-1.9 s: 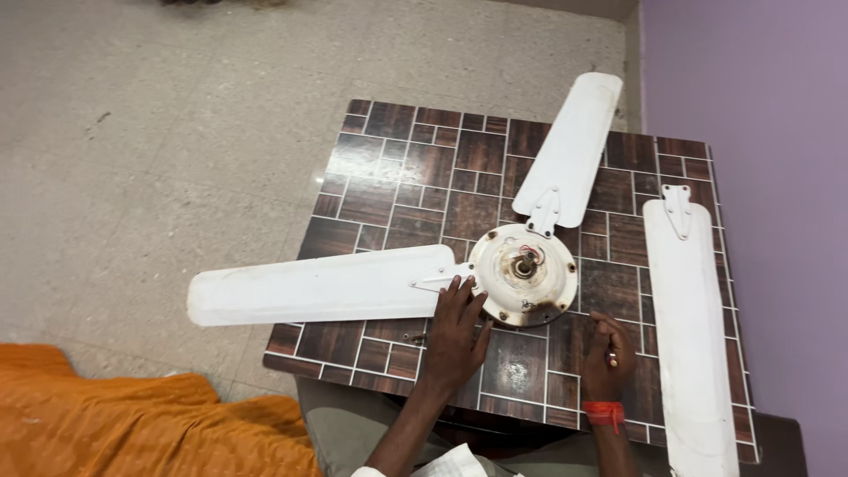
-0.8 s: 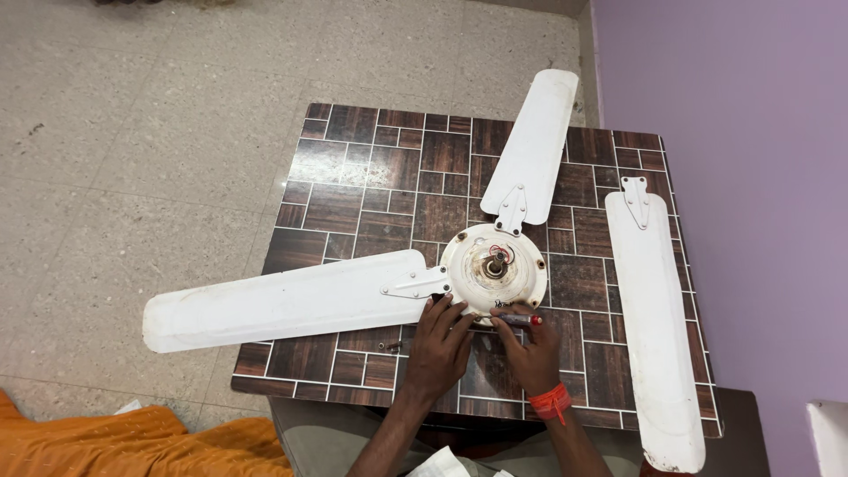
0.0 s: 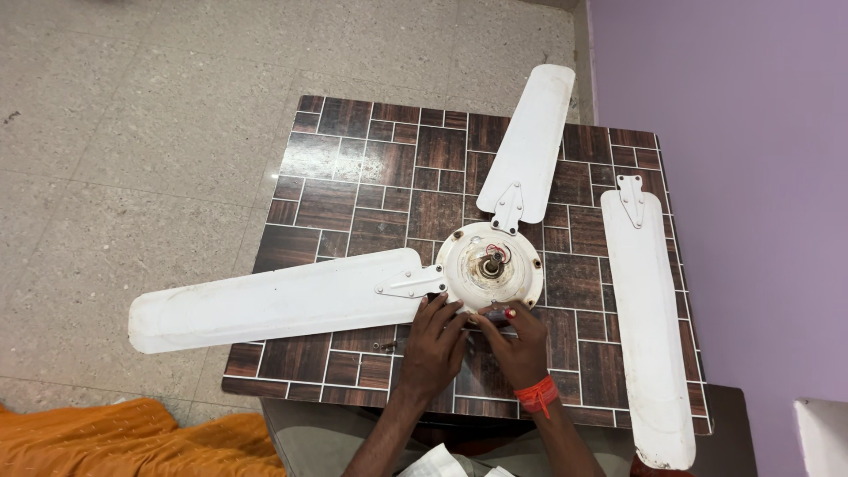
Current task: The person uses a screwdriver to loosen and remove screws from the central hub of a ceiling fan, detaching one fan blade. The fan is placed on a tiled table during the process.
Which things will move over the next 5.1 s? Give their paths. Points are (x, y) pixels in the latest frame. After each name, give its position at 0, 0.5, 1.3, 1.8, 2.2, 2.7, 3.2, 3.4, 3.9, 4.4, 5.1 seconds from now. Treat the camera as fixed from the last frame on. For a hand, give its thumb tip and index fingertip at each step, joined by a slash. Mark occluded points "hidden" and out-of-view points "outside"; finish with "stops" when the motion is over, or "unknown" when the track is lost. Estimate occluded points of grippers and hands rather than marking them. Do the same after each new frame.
small screwdriver with red cap: (496, 314) (494, 325) (484, 310) (480, 303) (492, 309) (487, 308) (477, 307) (479, 302) (479, 299) (477, 302) (480, 310)
left hand: (464, 334)/(464, 315) (490, 315)/(501, 300) (484, 311)/(486, 296) (480, 308)/(486, 288) (499, 314)/(496, 295) (485, 306)/(492, 293) (484, 306)/(481, 290) (482, 307)/(486, 286) (484, 300)/(484, 281) (480, 308)/(484, 283) (476, 309)/(487, 291)

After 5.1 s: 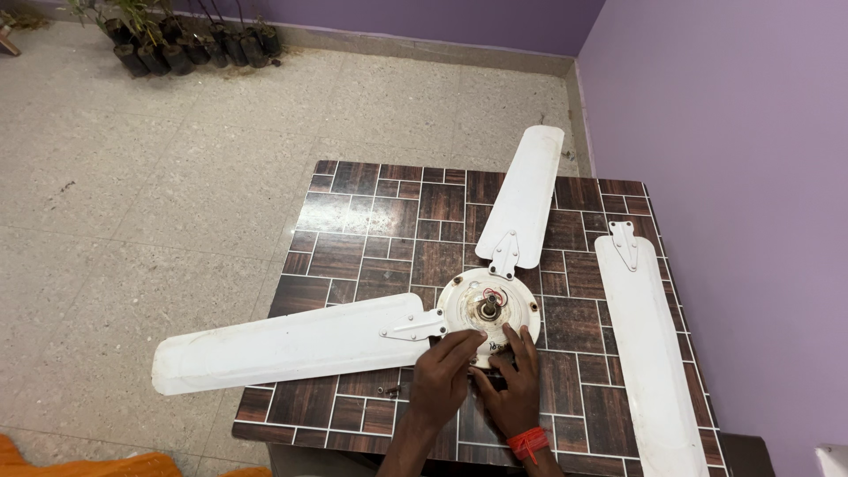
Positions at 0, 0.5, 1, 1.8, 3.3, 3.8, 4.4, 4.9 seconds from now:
left hand: (473, 349)/(483, 332) (481, 355)/(483, 328) (489, 361)/(489, 335) (480, 353)/(490, 338) (495, 364)/(494, 331) (489, 359)/(493, 338) (488, 361)/(492, 353) (482, 358)/(493, 349)

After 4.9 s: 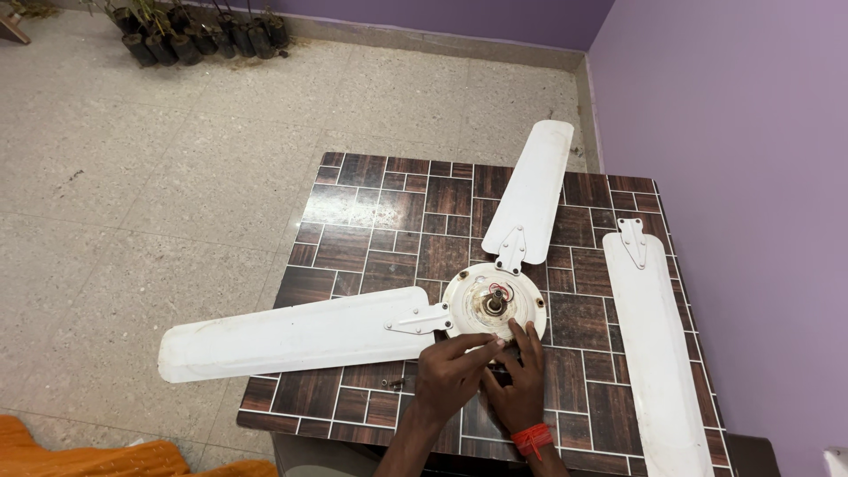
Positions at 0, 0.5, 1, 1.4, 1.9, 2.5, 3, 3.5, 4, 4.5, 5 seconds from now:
left hand: (488, 353)/(499, 344) (494, 350)/(487, 342) (472, 346)/(486, 333) (495, 357)/(495, 343) (488, 363)/(488, 345) (491, 356)/(487, 338) (485, 364)/(486, 345) stops
right hand: (480, 368)/(489, 352) (480, 371)/(490, 355) (476, 369)/(492, 359) (483, 362)/(493, 350) (485, 365)/(491, 344) (499, 353)/(504, 350) (485, 364)/(492, 352) stops

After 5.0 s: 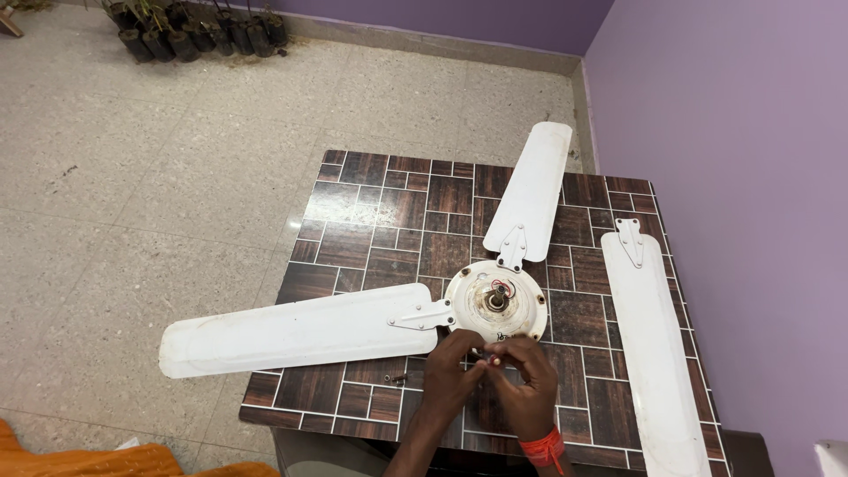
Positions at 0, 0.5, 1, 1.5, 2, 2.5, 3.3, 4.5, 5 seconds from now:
small screwdriver with red cap: (490, 358) (494, 354) (489, 355) (486, 353) (489, 354) (479, 359) (507, 361) (533, 357) (531, 350)
small dark screw: hidden hidden hidden hidden hidden hidden (481, 356) (467, 346) (384, 367)
left hand: (490, 361)/(482, 345) (491, 360)/(486, 341) (484, 361)/(485, 342) (481, 359)/(483, 344) (484, 361)/(484, 344) (478, 360)/(482, 347) (481, 364)/(472, 340) (469, 348)/(465, 343) (383, 362)/(380, 358)
right hand: (483, 363)/(492, 344) (488, 359)/(496, 341) (483, 362)/(492, 345) (484, 362)/(491, 345) (481, 363)/(490, 347) (472, 370)/(484, 353) (492, 361)/(498, 348) (503, 361)/(524, 335) (499, 356)/(526, 324)

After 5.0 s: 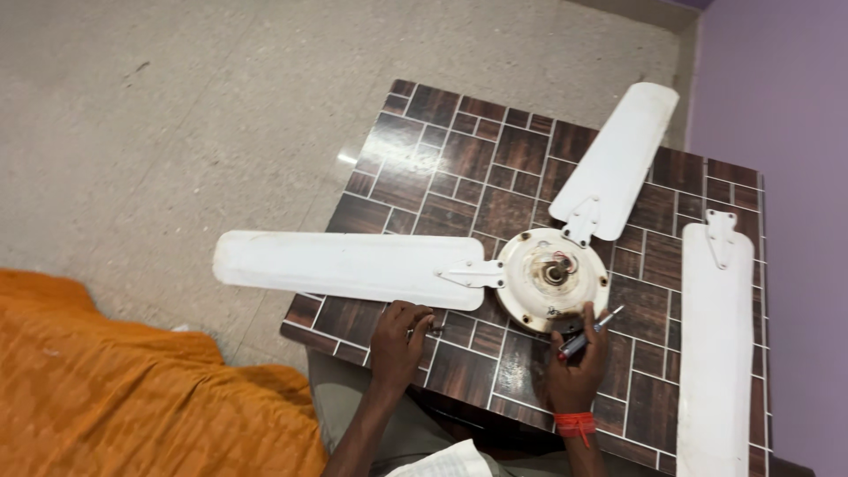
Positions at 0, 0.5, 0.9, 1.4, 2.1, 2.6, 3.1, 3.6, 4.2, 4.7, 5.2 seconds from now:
small screwdriver with red cap: (587, 334) (589, 332) (589, 333) (590, 335) (585, 336) (556, 337) (471, 283) (492, 284) (499, 278) (500, 271) (505, 269)
left hand: (430, 316)/(428, 312) (424, 322)/(421, 318) (432, 333)/(429, 324) (429, 328)/(426, 321) (472, 325)/(474, 313) (537, 353)/(533, 334) (461, 287)/(459, 275) (494, 288)/(497, 271) (497, 281)/(505, 263) (503, 270)/(510, 253) (521, 270)/(513, 252)
right hand: (551, 334)/(588, 307) (551, 332)/(585, 306) (550, 333)/(584, 309) (552, 333)/(587, 308) (549, 334)/(583, 311) (534, 340)/(557, 308) (505, 330)/(522, 300) (504, 329)/(511, 320) (504, 329)/(511, 321) (499, 290)/(500, 271) (504, 289)/(508, 270)

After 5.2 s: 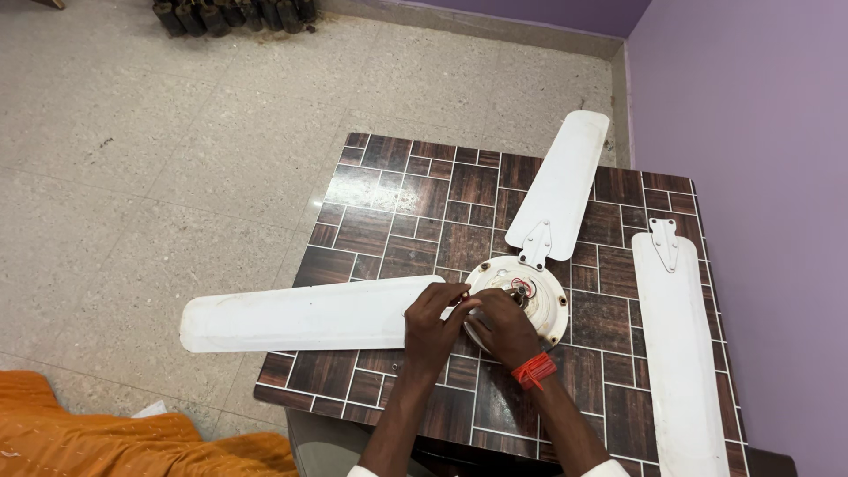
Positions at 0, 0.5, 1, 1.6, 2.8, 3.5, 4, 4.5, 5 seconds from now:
left hand: (477, 302)/(468, 285) (482, 296)/(461, 293) (469, 304)/(471, 285) (472, 305)/(473, 284) (467, 310)/(464, 296) stops

